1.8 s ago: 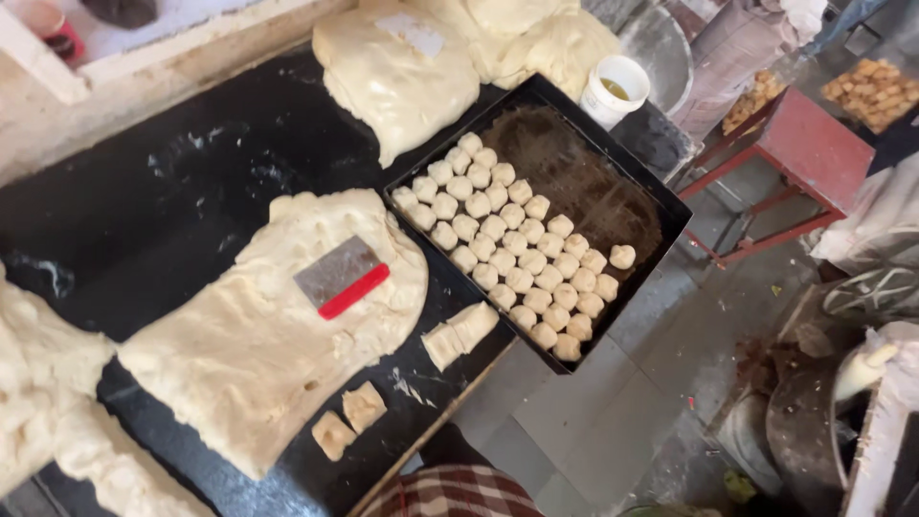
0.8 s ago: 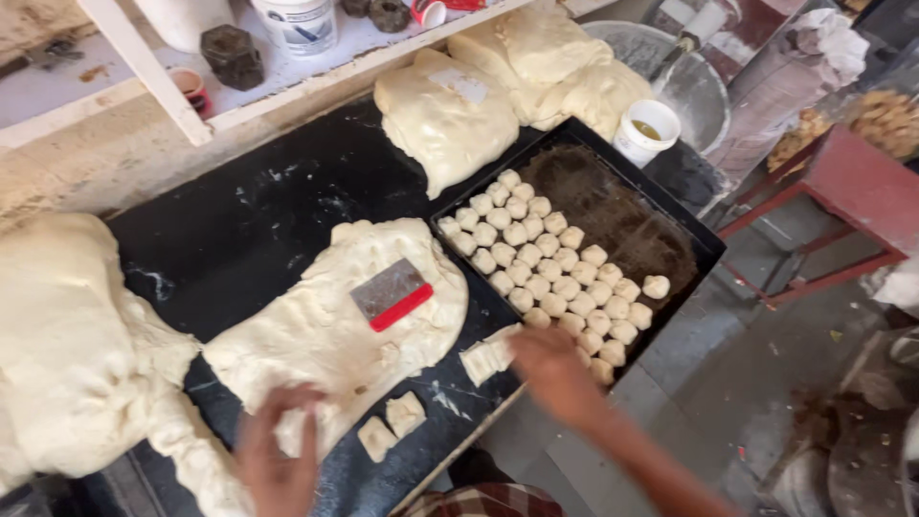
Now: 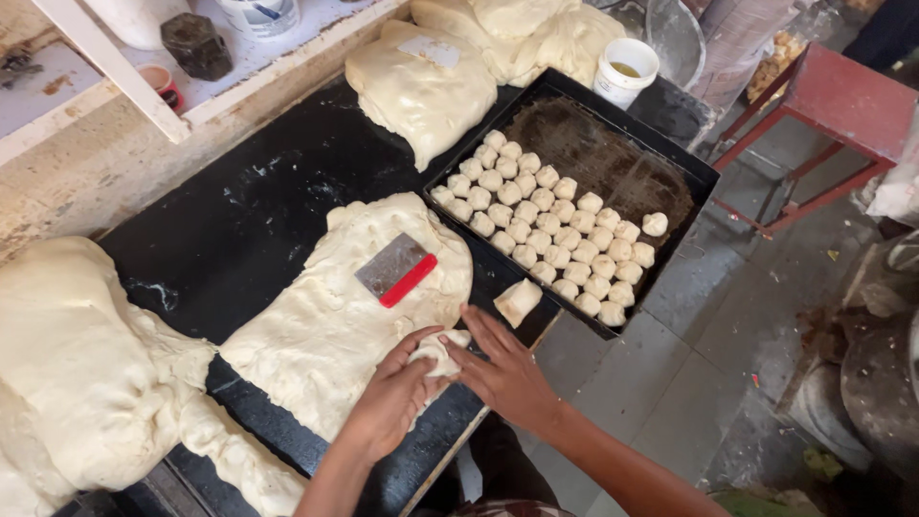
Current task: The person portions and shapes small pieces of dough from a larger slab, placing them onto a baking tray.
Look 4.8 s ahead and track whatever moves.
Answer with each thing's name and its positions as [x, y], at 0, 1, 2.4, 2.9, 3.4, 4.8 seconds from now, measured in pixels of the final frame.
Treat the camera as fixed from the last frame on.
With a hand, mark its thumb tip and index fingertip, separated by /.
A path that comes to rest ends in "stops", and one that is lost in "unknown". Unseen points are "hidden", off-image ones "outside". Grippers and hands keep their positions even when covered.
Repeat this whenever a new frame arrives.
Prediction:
small dough piece: [438, 353] [443, 293] [418, 386] [394, 355] [389, 352] [464, 284]
left hand: [430, 358]/[443, 333] [439, 308]/[433, 296] [419, 418]/[415, 389] [393, 367]/[394, 338] [386, 381]/[397, 345] [480, 282]/[478, 258]
right hand: [451, 381]/[440, 344] [462, 319]/[449, 294] [446, 272]/[433, 271] [413, 359]/[393, 345] [410, 354]/[407, 330] [484, 269]/[465, 243]

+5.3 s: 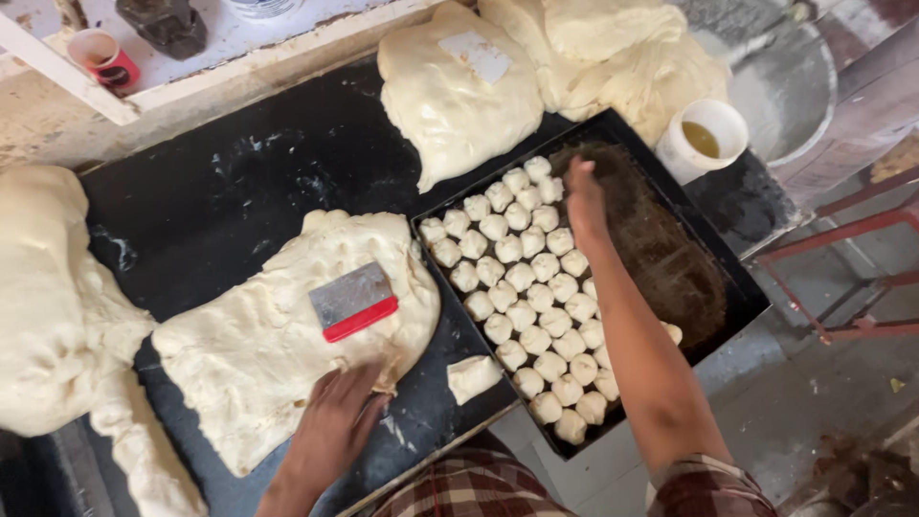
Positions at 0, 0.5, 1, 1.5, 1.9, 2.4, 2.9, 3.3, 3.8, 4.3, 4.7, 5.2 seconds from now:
metal dough scraper with red handle: [353, 300] [353, 300] [353, 300] [353, 300] [353, 300] [353, 300] [353, 300] [353, 300] [353, 300] [353, 300] [313, 318] [319, 286]
small dough piece: [382, 382] [304, 416] [306, 409] [302, 422] [347, 385] [406, 346] [452, 330] [563, 195] [539, 173] stops
oblong dough piece: [472, 378] [472, 378] [472, 378] [472, 378] [472, 378] [472, 378] [472, 378] [473, 362] [398, 378] [360, 394] [361, 384] [262, 407]
left hand: [382, 417]/[371, 371] [289, 425]/[291, 399] [294, 435]/[280, 374] [290, 434]/[316, 400] [338, 408]/[333, 393] [406, 353]/[405, 324] [455, 339]/[471, 299] [474, 386]/[462, 344] [380, 396]/[377, 380] [334, 421]/[329, 392] [331, 414]/[324, 385] [262, 427]/[247, 413]
right hand: [585, 160]/[583, 149] [369, 381]/[361, 362] [303, 421]/[307, 386] [295, 463]/[283, 441] [355, 424]/[354, 403] [420, 366]/[414, 347] [467, 332]/[465, 292] [574, 204]/[581, 175] [412, 390]/[407, 358] [354, 336]/[325, 314] [317, 331]/[330, 321] [314, 340]/[335, 302]

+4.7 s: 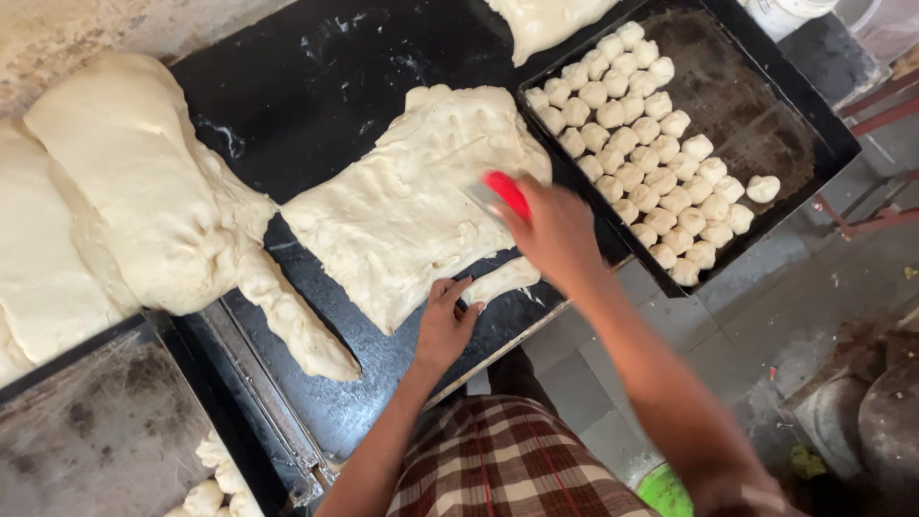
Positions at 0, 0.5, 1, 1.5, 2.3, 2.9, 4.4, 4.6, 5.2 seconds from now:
metal dough scraper with red handle: [495, 197] [493, 170] [475, 166] stops
oblong dough piece: [500, 281] [410, 299] [454, 282] [496, 277] [610, 213] [687, 98] stops
small dough piece: hidden [522, 283] [522, 283] [522, 283] [522, 283] [522, 283] [439, 286] [451, 268] [488, 189]
left hand: [480, 304]/[470, 278] [426, 310]/[409, 299] [445, 292]/[436, 268] [493, 286]/[507, 252] [670, 213]/[691, 157] [570, 242]/[555, 193] [424, 316]/[429, 275] [455, 286]/[462, 247] [508, 195]/[502, 181]
right hand: [506, 207]/[515, 199] [506, 214]/[532, 174] [468, 283]/[470, 228] [525, 279]/[532, 233] [684, 180]/[662, 149] [650, 169]/[650, 139] [444, 303]/[447, 270] [467, 320]/[467, 277] [568, 295]/[564, 271]

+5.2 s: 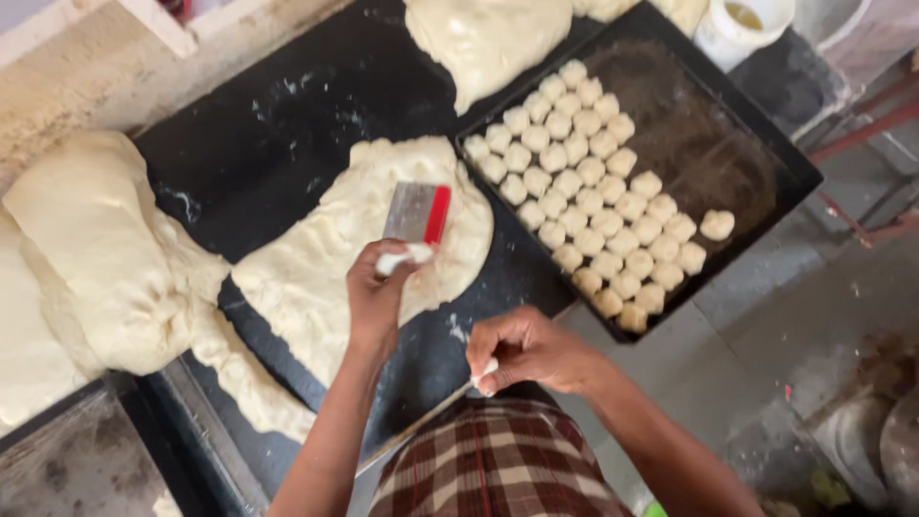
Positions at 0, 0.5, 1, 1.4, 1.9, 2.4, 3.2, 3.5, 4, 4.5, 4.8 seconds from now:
small dough piece: [402, 258] [529, 258] [572, 263] [649, 150] [616, 177] stops
long dough strip: [251, 385] [251, 385] [251, 385] [251, 385] [255, 400] [323, 403] [456, 315] [448, 326] [417, 328] [401, 354] [388, 359]
left hand: [420, 264]/[413, 251] [519, 255]/[526, 231] [563, 242]/[553, 210] [402, 274]/[363, 242] [213, 354]/[194, 342] [244, 470]/[235, 443] [435, 351]/[430, 309] [398, 397]/[388, 359] [352, 402]/[340, 363] [313, 433]/[311, 409] [313, 445]/[302, 411]
right hand: [474, 364]/[470, 340] [535, 288]/[535, 265] [588, 274]/[594, 231] [618, 178]/[621, 153] [303, 381]/[295, 353] [382, 385]/[357, 361] [518, 295]/[487, 270] [447, 383]/[442, 318] [356, 447]/[358, 371] [361, 336]/[382, 318] [403, 201]/[430, 164]

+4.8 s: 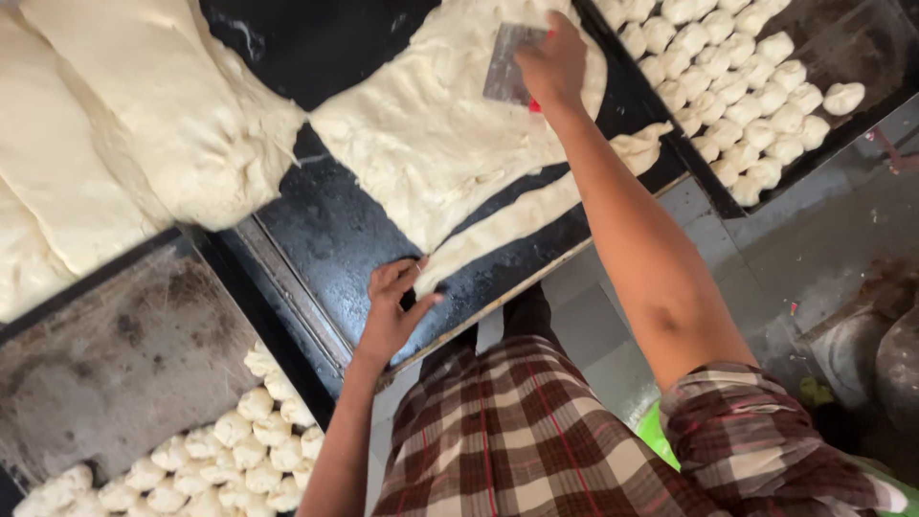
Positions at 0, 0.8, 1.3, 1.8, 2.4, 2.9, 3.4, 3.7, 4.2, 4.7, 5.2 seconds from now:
metal dough scraper with red handle: [517, 66] [453, 241] [528, 196] [597, 149] [648, 137] [522, 68] stops
long dough strip: [534, 208] [548, 205] [578, 185] stops
small dough piece: hidden hidden [421, 262] [471, 178] [494, 148] [487, 148] [545, 154] [560, 139] [542, 105] [609, 119] [663, 121]
left hand: [435, 298]/[424, 264] [415, 283]/[413, 261] [427, 268]/[425, 240] [485, 170]/[480, 141] [533, 138]/[520, 104] [521, 139]/[506, 107] [559, 155]/[565, 109] [590, 126]/[600, 89] [591, 93]/[591, 71] [656, 103]/[658, 69] [732, 84]/[718, 49]
right hand: [514, 57]/[556, 10] [459, 240]/[470, 207] [524, 207]/[543, 183] [605, 137]/[624, 117] [654, 111]/[672, 91] [561, 131]/[556, 114] [579, 138]/[584, 108] [608, 141]/[611, 105] [647, 148]/[643, 136] [686, 121]/[690, 97] [751, 111]/[766, 53]

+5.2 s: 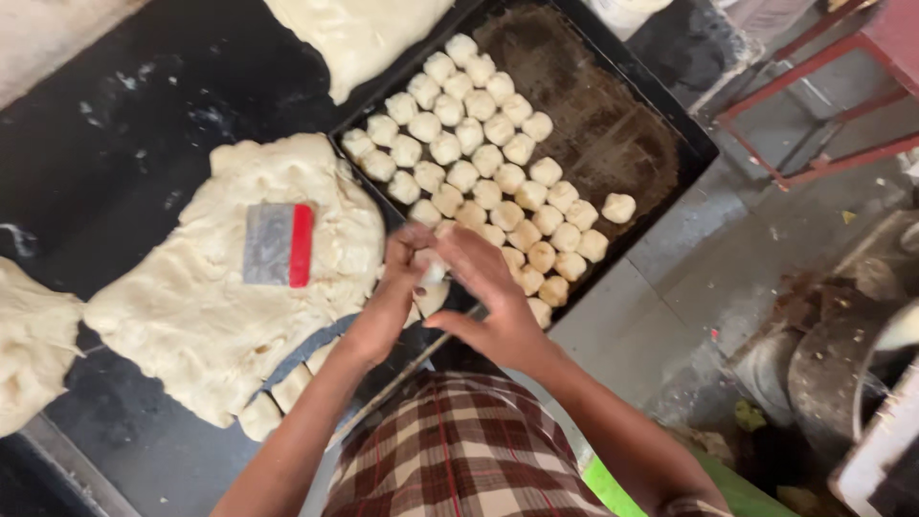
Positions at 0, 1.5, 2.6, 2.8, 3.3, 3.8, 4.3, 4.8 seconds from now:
small dough piece: [431, 266] [568, 130] stops
small dough piece: hidden [308, 327] [354, 291] [374, 269] [420, 254] [579, 146] stops
tapered dough piece: [442, 276] [442, 276] [442, 276] [442, 276] [443, 280] [444, 283] [420, 296] [390, 313]
left hand: [425, 271]/[419, 229] [292, 349]/[287, 305] [323, 322]/[320, 275] [352, 301]/[367, 264] [396, 254]/[417, 215] [318, 282]/[313, 255] [268, 320]/[267, 293] [237, 338]/[256, 308]
right hand: [438, 299]/[441, 245] [304, 358]/[288, 341] [336, 349]/[321, 336] [366, 335]/[350, 320] [434, 286]/[429, 241] [470, 292]/[453, 274] [364, 280]/[368, 257] [286, 332]/[273, 321]

